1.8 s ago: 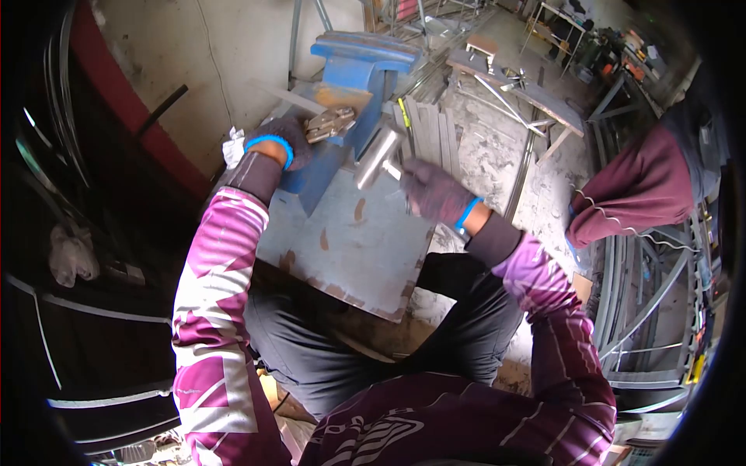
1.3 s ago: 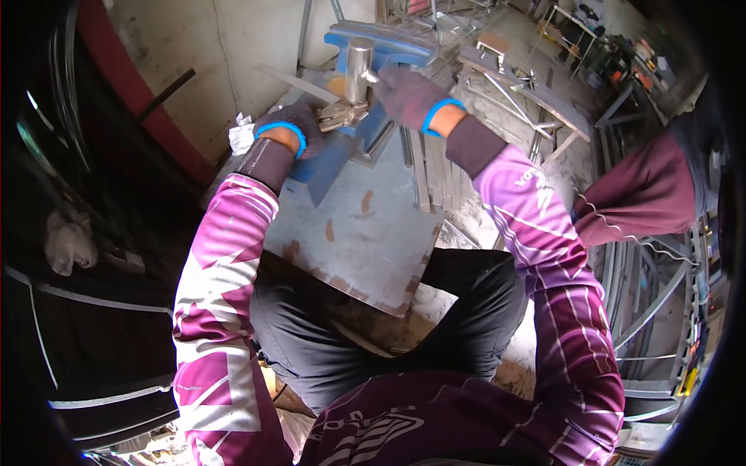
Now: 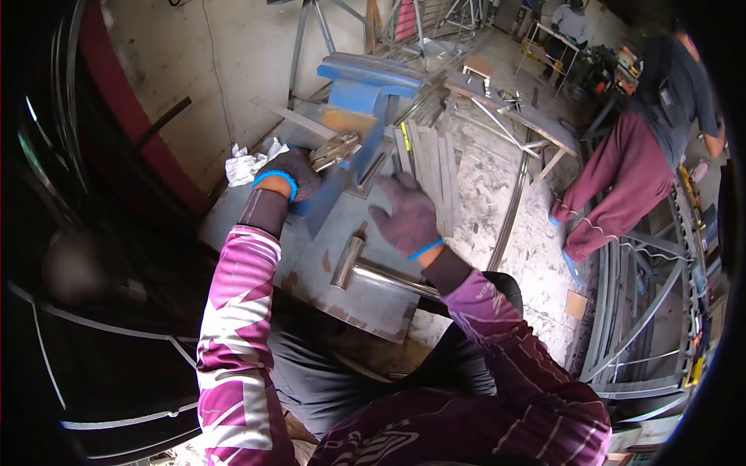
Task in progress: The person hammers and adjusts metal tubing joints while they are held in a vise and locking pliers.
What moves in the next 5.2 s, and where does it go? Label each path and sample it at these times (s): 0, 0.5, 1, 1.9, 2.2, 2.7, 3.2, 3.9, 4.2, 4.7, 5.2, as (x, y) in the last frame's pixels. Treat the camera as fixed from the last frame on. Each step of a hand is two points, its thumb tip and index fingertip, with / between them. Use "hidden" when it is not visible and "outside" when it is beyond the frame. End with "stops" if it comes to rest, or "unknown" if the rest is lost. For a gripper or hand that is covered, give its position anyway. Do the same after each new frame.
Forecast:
steel T-shaped hammer: (371, 270) (371, 270) (371, 270) (371, 270) (371, 270) (371, 270) (369, 270) (399, 64) (362, 112) (383, 148) (403, 174)
locking pliers: (333, 150) (333, 151) (327, 152) (324, 154) (321, 155) (317, 155) (325, 153) (331, 152) (330, 154) (327, 155) (323, 155)
flat metal strip: (305, 122) (313, 128) (334, 141) (338, 143) (335, 143) (330, 142) (338, 143) (337, 144) (333, 143) (334, 142) (348, 149)
right hand: (374, 212)/(378, 183) (350, 146)/(354, 141) (374, 175)/(381, 167) (451, 241)/(452, 232) (450, 241)/(451, 233) (447, 242)/(447, 235) (385, 285)/(389, 270) (413, 129)/(411, 101) (375, 130)/(379, 123) (365, 181)/(384, 166) (385, 195)/(398, 194)

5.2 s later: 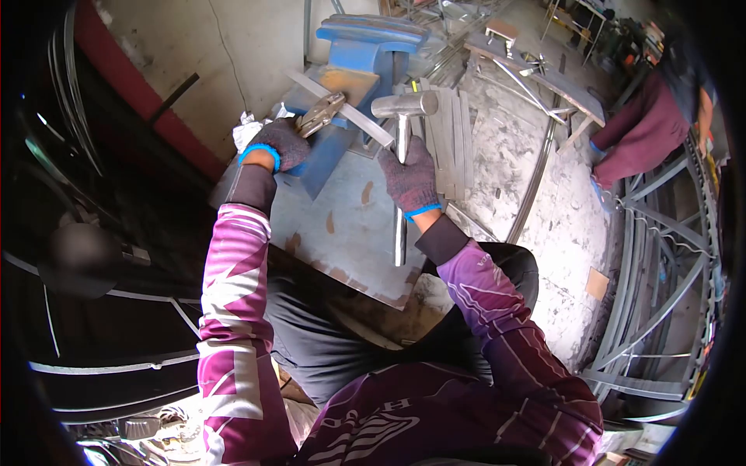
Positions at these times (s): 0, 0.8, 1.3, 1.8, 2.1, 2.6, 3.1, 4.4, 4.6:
steel T-shaped hammer: (403, 130) (458, 206) (448, 210) (447, 210) (466, 149) (383, 54) (371, 60) (428, 151) (431, 151)
locking pliers: (319, 115) (301, 106) (304, 105) (305, 101) (305, 99) (306, 94) (305, 97) (294, 108) (292, 110)
flat metal strip: (342, 107) (337, 111) (337, 110) (339, 109) (344, 112) (335, 103) (336, 104) (355, 134) (355, 136)
left hand: (302, 139)/(294, 137) (286, 139)/(278, 137) (287, 143)/(279, 139) (286, 128)/(277, 128) (284, 118)/(276, 116) (278, 116)/(277, 110) (279, 120)/(276, 114) (278, 141)/(274, 131) (275, 136)/(269, 129)
right hand: (381, 153)/(396, 151) (440, 224)/(446, 219) (429, 231)/(437, 221) (431, 231)/(438, 222) (456, 171)/(458, 171) (340, 41)/(336, 30) (369, 86)/(384, 75) (409, 177)/(419, 175) (409, 176)/(420, 171)

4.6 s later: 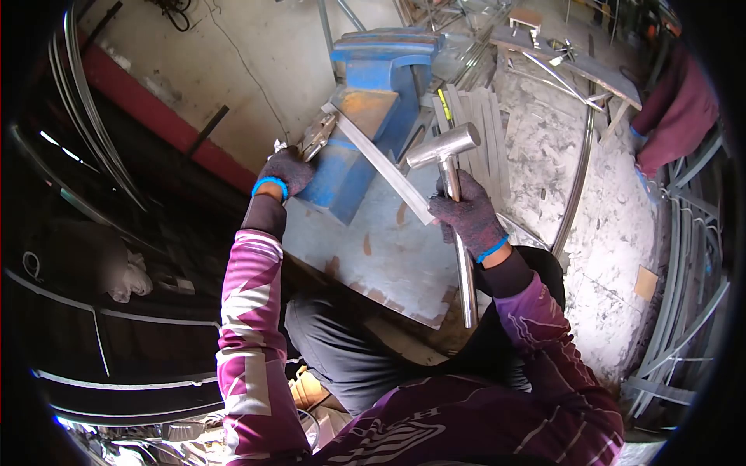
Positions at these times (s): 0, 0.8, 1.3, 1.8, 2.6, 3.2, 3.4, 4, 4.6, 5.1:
steel T-shaped hammer: (450, 175) (457, 175) (456, 176) (456, 177) (455, 177) (456, 177) (473, 151) (321, 29) (432, 146) (444, 188)
flat metal strip: (379, 161) (382, 162) (383, 162) (383, 162) (384, 162) (385, 163) (386, 162) (385, 157) (389, 158) (390, 171)
left hand: (304, 166)/(299, 158) (307, 162)/(301, 157) (309, 160)/(304, 155) (310, 160)/(304, 155) (310, 159)/(304, 156) (309, 160)/(303, 154) (304, 154)/(302, 146) (296, 151)/(298, 142) (306, 161)/(306, 151) (309, 163)/(305, 154)
right hand: (430, 202)/(443, 194) (440, 204)/(448, 196) (440, 205)/(445, 190) (439, 204)/(444, 191) (438, 205)/(443, 191) (441, 197)/(446, 195) (461, 166)/(463, 172) (321, 55)/(334, 47) (410, 170)/(427, 157) (428, 217)/(430, 196)

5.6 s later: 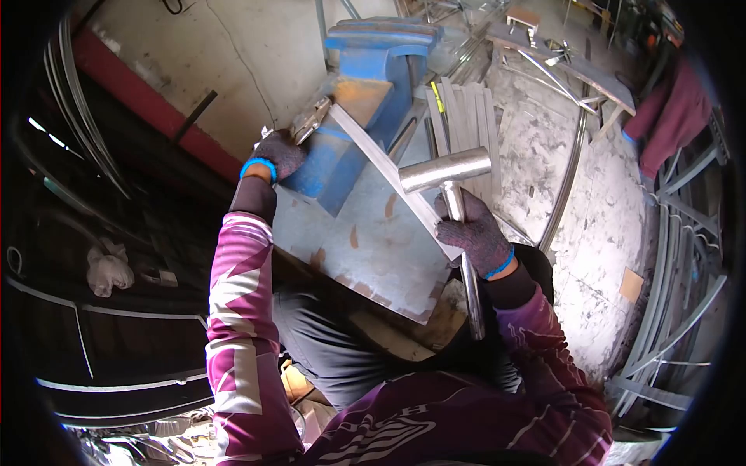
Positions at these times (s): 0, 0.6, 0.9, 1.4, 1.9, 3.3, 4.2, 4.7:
steel T-shaped hammer: (452, 200) (450, 202) (450, 202) (450, 202) (452, 203) (452, 205) (454, 203) (367, 67)
right hand: (439, 231)/(442, 209) (438, 233)/(433, 208) (438, 235)/(434, 211) (438, 234)/(433, 210) (438, 235)/(433, 210) (439, 233)/(435, 210) (439, 228)/(438, 212) (353, 83)/(371, 73)

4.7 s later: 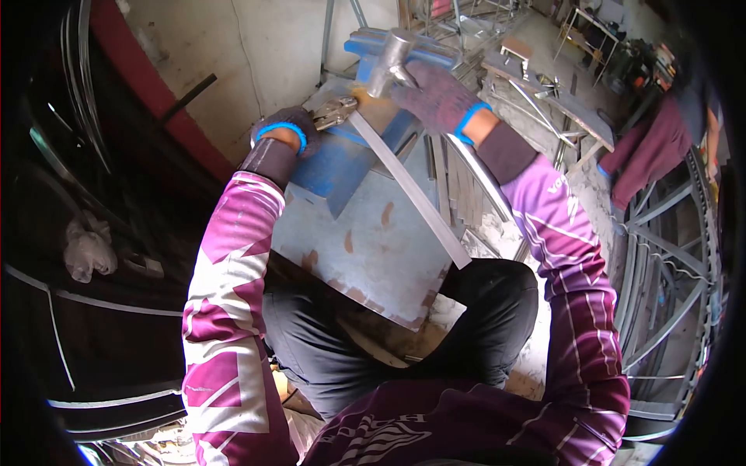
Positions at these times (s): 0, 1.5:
steel T-shaped hammer: (406, 78) (390, 243)
left hand: (301, 135)/(299, 128) (313, 147)/(306, 137)
right hand: (392, 90)/(406, 84) (392, 264)/(392, 234)

